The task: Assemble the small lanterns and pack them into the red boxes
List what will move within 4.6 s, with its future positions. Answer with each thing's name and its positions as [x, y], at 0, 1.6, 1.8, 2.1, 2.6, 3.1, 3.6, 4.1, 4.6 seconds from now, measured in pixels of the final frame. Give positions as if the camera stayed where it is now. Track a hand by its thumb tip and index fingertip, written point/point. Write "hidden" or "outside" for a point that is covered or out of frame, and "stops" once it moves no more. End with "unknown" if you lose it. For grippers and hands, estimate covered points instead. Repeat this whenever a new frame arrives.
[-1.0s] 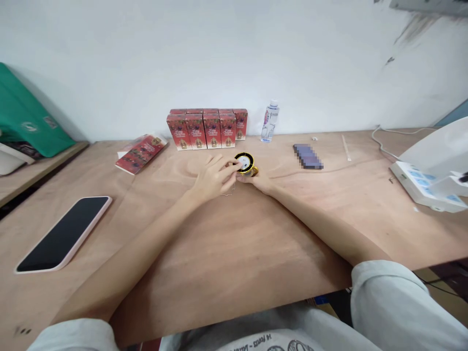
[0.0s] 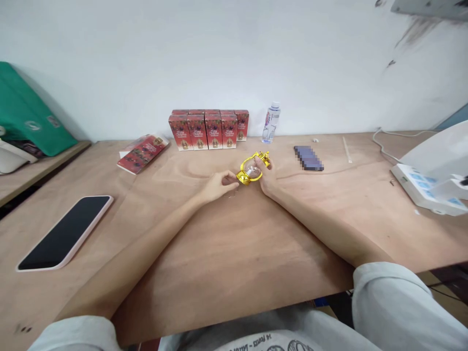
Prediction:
small gold lantern: [253, 169] [249, 167] [246, 171] [237, 187] [233, 192] stops
thin wire lantern handle: hidden hidden [231, 172] [224, 162] [219, 165] [221, 166] stops
left hand: [240, 185]/[237, 181] [227, 191]/[226, 192] [225, 181]/[228, 180] [222, 152]/[223, 150] [229, 149]/[220, 151] [218, 154]/[217, 153] [220, 155]/[217, 155] [221, 159]/[219, 159] [223, 160]/[217, 162]
right hand: [255, 159]/[256, 160] [244, 166]/[244, 160] [244, 167]/[240, 165] [240, 170]/[230, 181] [235, 175]/[226, 184] stops

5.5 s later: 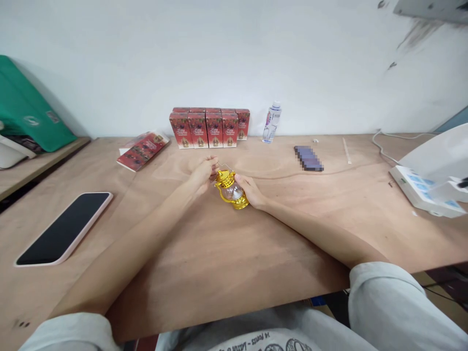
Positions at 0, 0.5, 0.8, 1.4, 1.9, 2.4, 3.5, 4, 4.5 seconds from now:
small gold lantern: [233, 190] [232, 190] [233, 189] [233, 188] [233, 191] [233, 191] [225, 185] [228, 179] [230, 177]
thin wire lantern handle: [219, 171] [215, 172] [216, 170] [216, 175] [215, 176] [214, 176] [211, 162] hidden hidden
left hand: [223, 159]/[214, 160] [220, 161]/[216, 162] [220, 168]/[222, 172] [217, 162]/[212, 168] [216, 162]/[210, 168] [221, 162]/[210, 168] [211, 153]/[205, 163] unknown
right hand: [234, 175]/[224, 183] [231, 181]/[227, 185] [232, 179]/[226, 182] [231, 177]/[227, 182] [232, 178]/[227, 186] [232, 178]/[227, 188] [225, 194]/[220, 178] [224, 194]/[228, 175] [227, 182]/[233, 170]

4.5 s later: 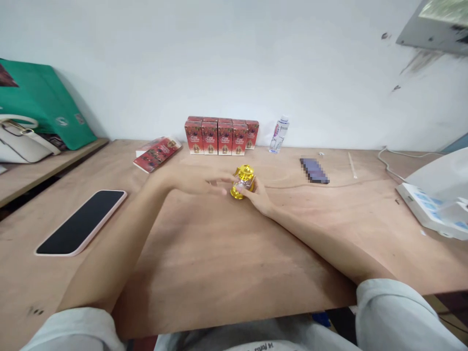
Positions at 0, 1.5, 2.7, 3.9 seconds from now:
small gold lantern: [243, 182] [263, 177] stops
red printed lantern box: [157, 154] [207, 163] [223, 159] [233, 166]
left hand: [225, 193]/[238, 186] [158, 162]/[149, 158] [229, 173]/[227, 123] [243, 176]/[249, 147]
right hand: [237, 187]/[242, 177] [231, 184]/[242, 160] [232, 167]/[234, 144] [245, 146]/[255, 139]

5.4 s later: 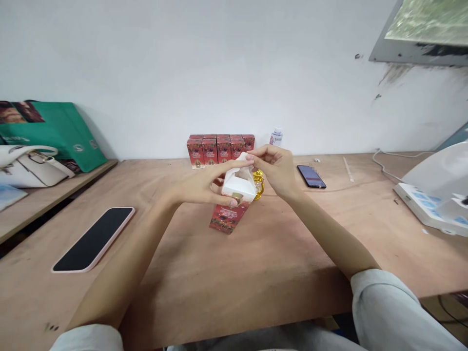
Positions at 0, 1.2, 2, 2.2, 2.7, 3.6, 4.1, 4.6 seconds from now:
red printed lantern box: [234, 195] [227, 184] [227, 189] [227, 189] [225, 192] [238, 143] [241, 152] [253, 134]
left hand: [239, 204]/[253, 164] [232, 199]/[229, 162] [233, 206]/[227, 167] [234, 204]/[226, 166] [231, 203]/[224, 164] [219, 155]/[216, 143] [219, 151]/[221, 159] [198, 141]/[211, 149]
right hand: [245, 156]/[247, 158] [238, 177]/[237, 169] [234, 181]/[242, 175] [233, 178]/[249, 181] [237, 179]/[247, 184] [245, 165]/[256, 141] [239, 173]/[248, 146] [272, 149]/[304, 111]

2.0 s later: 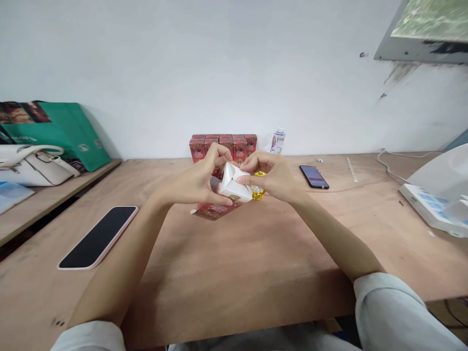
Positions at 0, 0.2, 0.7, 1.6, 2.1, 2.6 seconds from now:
red printed lantern box: [229, 189] [230, 189] [227, 192] [240, 143] [243, 152] [255, 134]
left hand: [235, 206]/[229, 167] [236, 204]/[229, 166] [233, 203]/[226, 164] [221, 154]/[219, 143] [221, 151]/[223, 159] [200, 141]/[213, 149]
right hand: [236, 181]/[244, 175] [236, 178]/[251, 181] [239, 179]/[249, 184] [248, 165]/[259, 141] [241, 173]/[250, 146] [274, 149]/[308, 111]

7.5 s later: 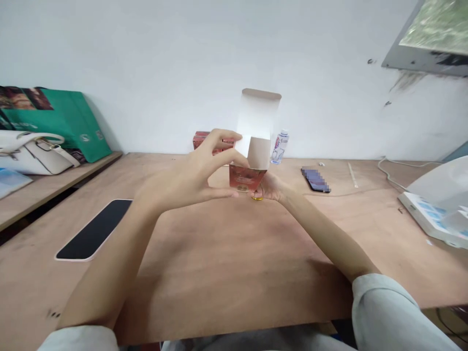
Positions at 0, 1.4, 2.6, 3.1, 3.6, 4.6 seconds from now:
small gold lantern: [258, 198] [259, 184] [280, 139] [271, 163] [264, 176] [262, 180]
red printed lantern box: [249, 162] [240, 185] [249, 193] [249, 195] [253, 198] [254, 198]
left hand: [242, 193]/[247, 170] [235, 183]/[231, 160] [250, 201]/[240, 173] [250, 200]/[238, 174] [256, 203]/[247, 177] [254, 202]/[249, 172]
right hand: [247, 159]/[244, 175] [256, 186]/[254, 173] [280, 140]/[285, 120] [270, 162]/[270, 144] [257, 182]/[251, 161] [257, 182]/[248, 175]

